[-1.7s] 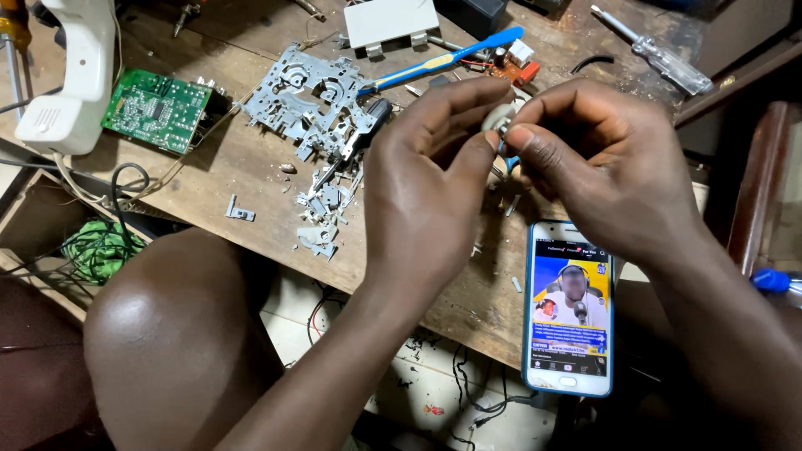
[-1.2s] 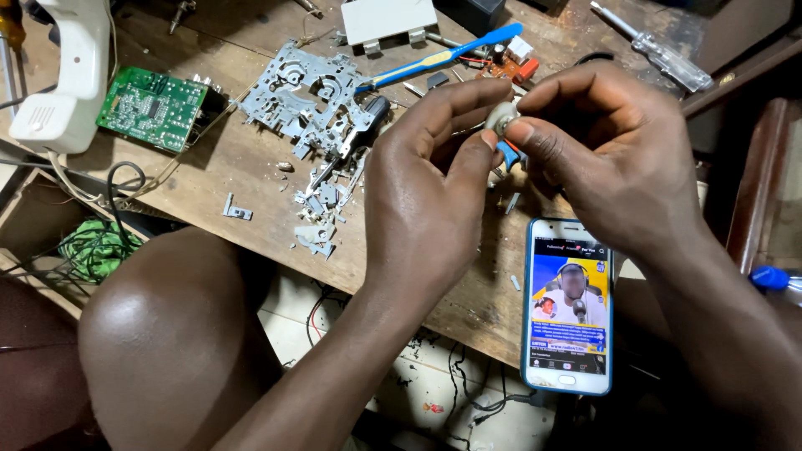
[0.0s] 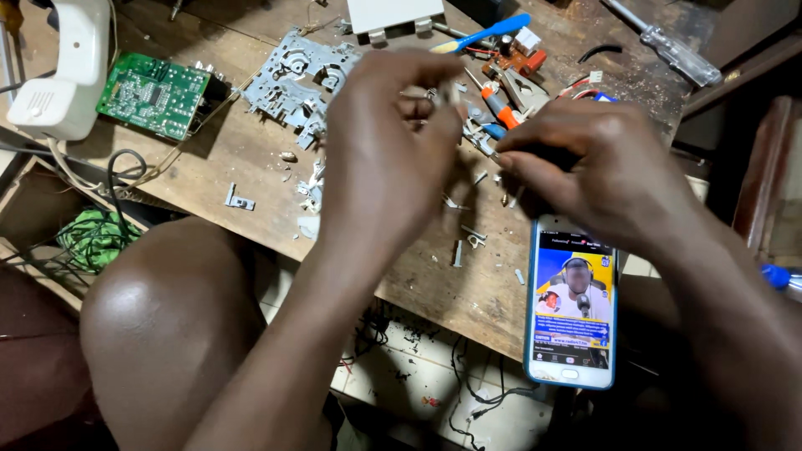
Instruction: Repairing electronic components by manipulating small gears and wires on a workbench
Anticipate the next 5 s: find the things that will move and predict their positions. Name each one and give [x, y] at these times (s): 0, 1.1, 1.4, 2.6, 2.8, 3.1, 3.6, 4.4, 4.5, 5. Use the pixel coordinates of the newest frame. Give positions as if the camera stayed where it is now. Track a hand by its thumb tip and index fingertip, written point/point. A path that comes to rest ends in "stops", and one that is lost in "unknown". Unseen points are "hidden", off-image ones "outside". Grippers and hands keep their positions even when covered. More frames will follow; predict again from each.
left hand: [454, 103]/[460, 64] [463, 151]/[473, 141] [519, 154]/[520, 140] [523, 114]/[537, 117] [520, 110]/[539, 117] [514, 87]/[535, 123] [558, 94]/[559, 136] [556, 82]/[580, 121] [567, 92]/[580, 120] [556, 108]/[545, 153]
right hand: [500, 161]/[500, 156] [524, 166]/[543, 173] [551, 144]/[548, 140] [531, 145]/[534, 135] [553, 120]/[552, 115] [585, 95]/[581, 92] [590, 92]/[592, 80] [602, 88]/[606, 87] [604, 89]/[603, 87] [602, 81]/[604, 84]

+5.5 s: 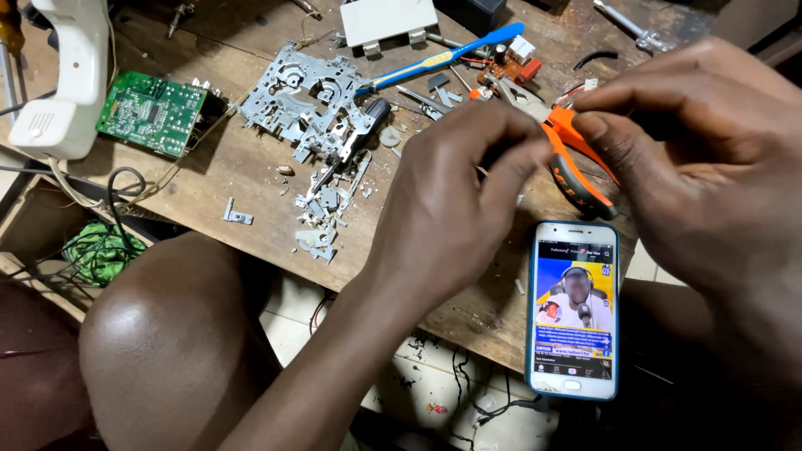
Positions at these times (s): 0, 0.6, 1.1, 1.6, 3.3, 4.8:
tiny thin metal wire spring: hidden hidden hidden hidden [544, 182] [581, 177]
left hand: [542, 142]/[544, 151] [515, 129]/[502, 132] [509, 114]/[493, 126] [572, 178]/[543, 201] [571, 173]/[549, 204] [567, 200]/[618, 386]
right hand: [574, 99]/[585, 94] [551, 127]/[554, 113] [549, 159]/[546, 147] [553, 163]/[555, 150] unknown

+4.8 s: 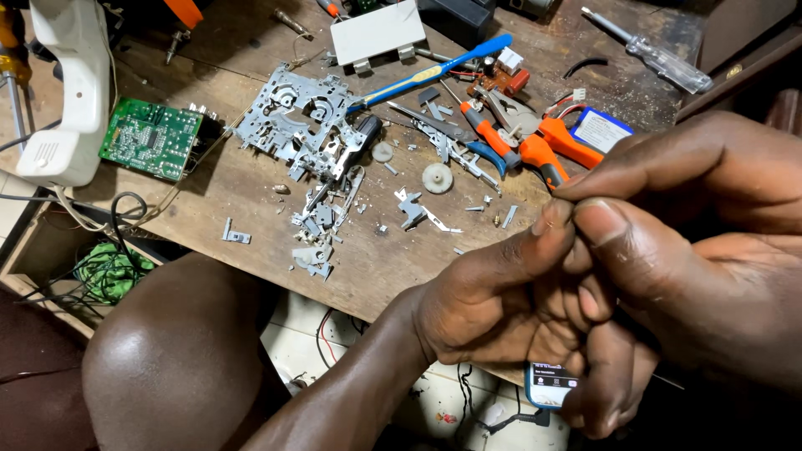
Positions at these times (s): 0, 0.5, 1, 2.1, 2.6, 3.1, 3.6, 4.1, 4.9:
tiny thin metal wire spring: [560, 200] [565, 199] hidden [560, 127] hidden hidden hidden hidden hidden
left hand: [549, 222]/[602, 415] [544, 192]/[606, 415] [566, 173]/[601, 254] [537, 158]/[547, 135] [521, 144]/[532, 128] [513, 140]/[521, 126] [520, 146]/[530, 142] [538, 159]/[544, 173] [508, 156]/[510, 177]

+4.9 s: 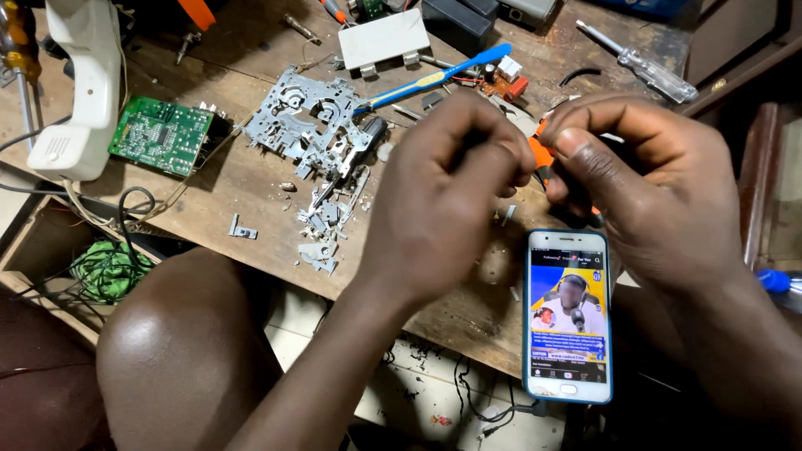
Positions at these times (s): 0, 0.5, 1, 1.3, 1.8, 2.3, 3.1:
left hand: [509, 146]/[511, 165] [522, 153]/[528, 171] [496, 147]/[503, 158] [525, 148]/[532, 168] [398, 65]/[401, 68] [320, 50]/[313, 24] [236, 34]/[247, 29]
right hand: [556, 138]/[554, 147] [550, 149]/[535, 135] [543, 174]/[540, 165] [589, 126]/[570, 133] [657, 80]/[642, 87] [614, 99]/[604, 101] [581, 118]/[576, 122]

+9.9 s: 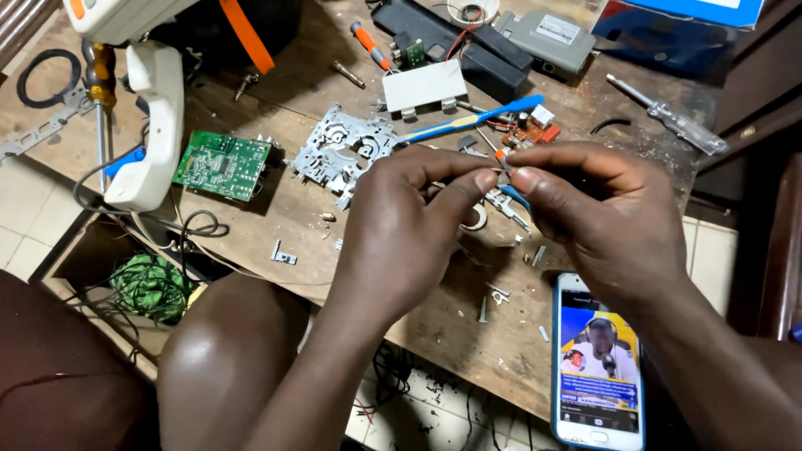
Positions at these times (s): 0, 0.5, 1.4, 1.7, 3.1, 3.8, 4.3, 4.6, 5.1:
thin beige wire: [269, 281] [271, 279] [279, 283] [283, 279] [284, 280] [268, 271] [259, 262] stops
left hand: [491, 173]/[500, 170] [488, 170]/[499, 163] [496, 175]/[496, 175] [498, 174]/[506, 165] [484, 175]/[487, 183] [455, 147]/[462, 145] [444, 170]/[441, 141] [438, 168]/[434, 137] [449, 169]/[443, 137]
right hand: [514, 179]/[511, 164] [540, 156]/[541, 136] [527, 177]/[532, 155] [526, 179]/[535, 157] [503, 201]/[500, 203] [507, 198]/[506, 191] [501, 202]/[504, 198] [490, 208]/[493, 199] [478, 215]/[476, 214]

